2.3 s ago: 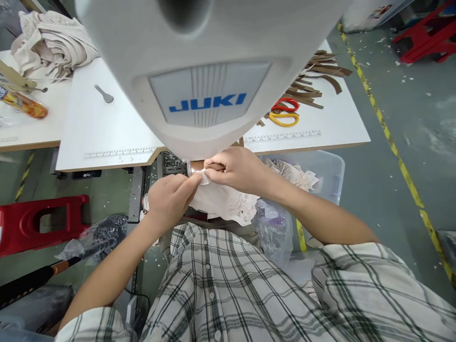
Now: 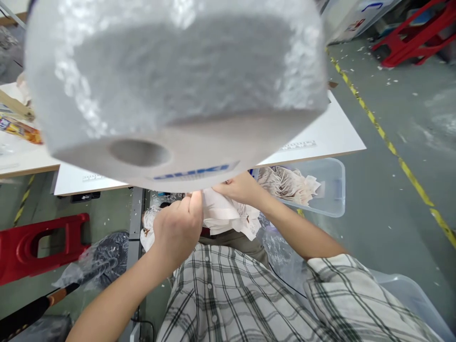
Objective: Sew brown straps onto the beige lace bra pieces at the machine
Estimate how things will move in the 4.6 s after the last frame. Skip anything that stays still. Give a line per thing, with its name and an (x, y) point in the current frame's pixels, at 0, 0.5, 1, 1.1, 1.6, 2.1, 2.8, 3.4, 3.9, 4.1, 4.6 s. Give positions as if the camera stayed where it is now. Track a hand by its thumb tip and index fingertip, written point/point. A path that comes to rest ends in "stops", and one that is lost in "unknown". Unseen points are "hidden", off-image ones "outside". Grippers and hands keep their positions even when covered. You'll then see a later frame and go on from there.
beige lace bra with brown straps: (222, 211) (215, 212) (208, 261) (183, 268) (185, 243) (193, 239) (192, 248) (195, 245) (218, 240) (219, 241) (213, 242)
red and yellow scissors: (275, 137) (275, 137) (275, 137) (275, 137) (275, 137) (275, 137) (275, 137) (275, 137) (275, 137) (269, 126) (288, 196)
left hand: (196, 204)/(200, 197) (191, 204)/(187, 194) (188, 236)/(198, 238) (168, 242)/(178, 243) (169, 225)/(168, 224) (189, 223)/(192, 227) (182, 230)/(185, 237) (186, 228)/(190, 236) (187, 220)/(187, 231) (193, 224)/(191, 231) (184, 217)/(183, 224)

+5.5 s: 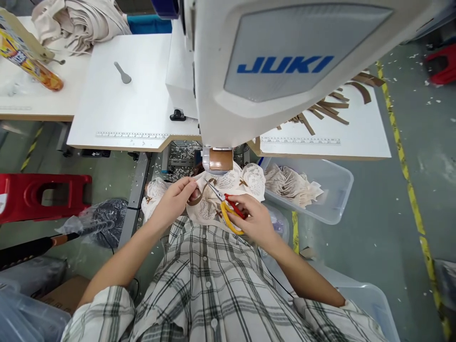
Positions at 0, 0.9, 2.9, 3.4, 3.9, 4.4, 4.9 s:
beige lace bra with brown straps: (210, 207) (210, 205) (233, 177) (238, 175) (234, 174) (227, 177) (225, 178)
red and yellow scissors: (229, 209) (239, 204) hidden hidden hidden hidden hidden
left hand: (197, 183)/(198, 195) (187, 179)/(189, 182) (214, 164)/(214, 160) (215, 162)/(215, 158) (212, 162)/(211, 158) (207, 164)/(208, 159) (202, 163)/(205, 159)
right hand: (228, 212)/(227, 200) (239, 205)/(237, 193) unknown

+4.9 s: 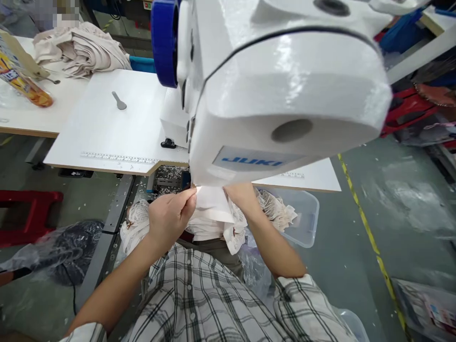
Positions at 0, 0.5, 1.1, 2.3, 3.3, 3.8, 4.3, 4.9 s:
beige lace bra with brown straps: (212, 211) (216, 220) (209, 234) (187, 243) (207, 226) (207, 233) (204, 228) (194, 239)
left hand: (192, 196)/(194, 191) (195, 200)/(197, 196) (203, 231)/(201, 232) unknown
right hand: (215, 175)/(212, 177) (226, 185)/(224, 193) (215, 257)/(211, 268) (229, 243)/(229, 244) (236, 236)/(232, 236) (228, 263)/(241, 253) (259, 222)/(272, 224) (245, 220)/(252, 220)

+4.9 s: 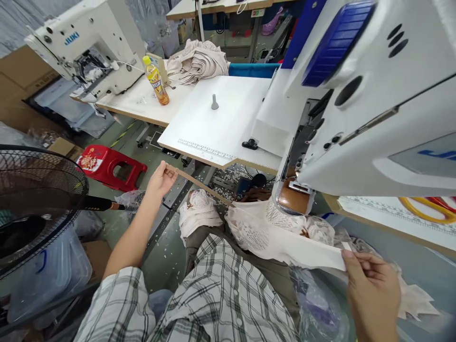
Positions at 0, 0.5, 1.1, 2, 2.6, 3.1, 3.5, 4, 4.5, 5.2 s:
beige lace bra with brown straps: (267, 236) (278, 230) (274, 227) (277, 230) (273, 227) (272, 220) (275, 222) (273, 222) (276, 220) (279, 224)
left hand: (170, 159)/(169, 170) (276, 230)/(261, 230) (282, 253)/(286, 257) (294, 246)/(284, 250) (285, 224)/(280, 226) (286, 230)/(283, 226) (286, 234)/(279, 239) (289, 235)/(285, 231) (287, 232)/(282, 235) (295, 239)/(284, 242)
right hand: (341, 248)/(352, 255) (277, 236)/(272, 224) (297, 215)/(294, 216) (288, 247)/(285, 245) (292, 232)/(285, 227) (290, 229)/(284, 231) (291, 237)/(290, 241) (289, 236)/(288, 239) (302, 238)/(301, 229) (296, 244)/(294, 239)

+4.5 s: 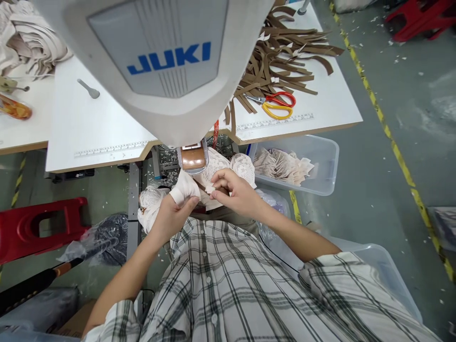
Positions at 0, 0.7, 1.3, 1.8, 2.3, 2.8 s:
beige lace bra with brown straps: (190, 192) (193, 194) (196, 196) (191, 197) (196, 177) (201, 177)
left hand: (198, 197)/(200, 200) (205, 199)/(203, 206) (211, 188)/(204, 194) (131, 217)/(155, 171) (190, 187)/(196, 165) (195, 185)/(197, 161)
right hand: (213, 193)/(210, 186) (211, 201)/(209, 197) (211, 193)/(212, 197) (211, 190)/(207, 190) (202, 160)/(217, 158) (205, 155)/(201, 157)

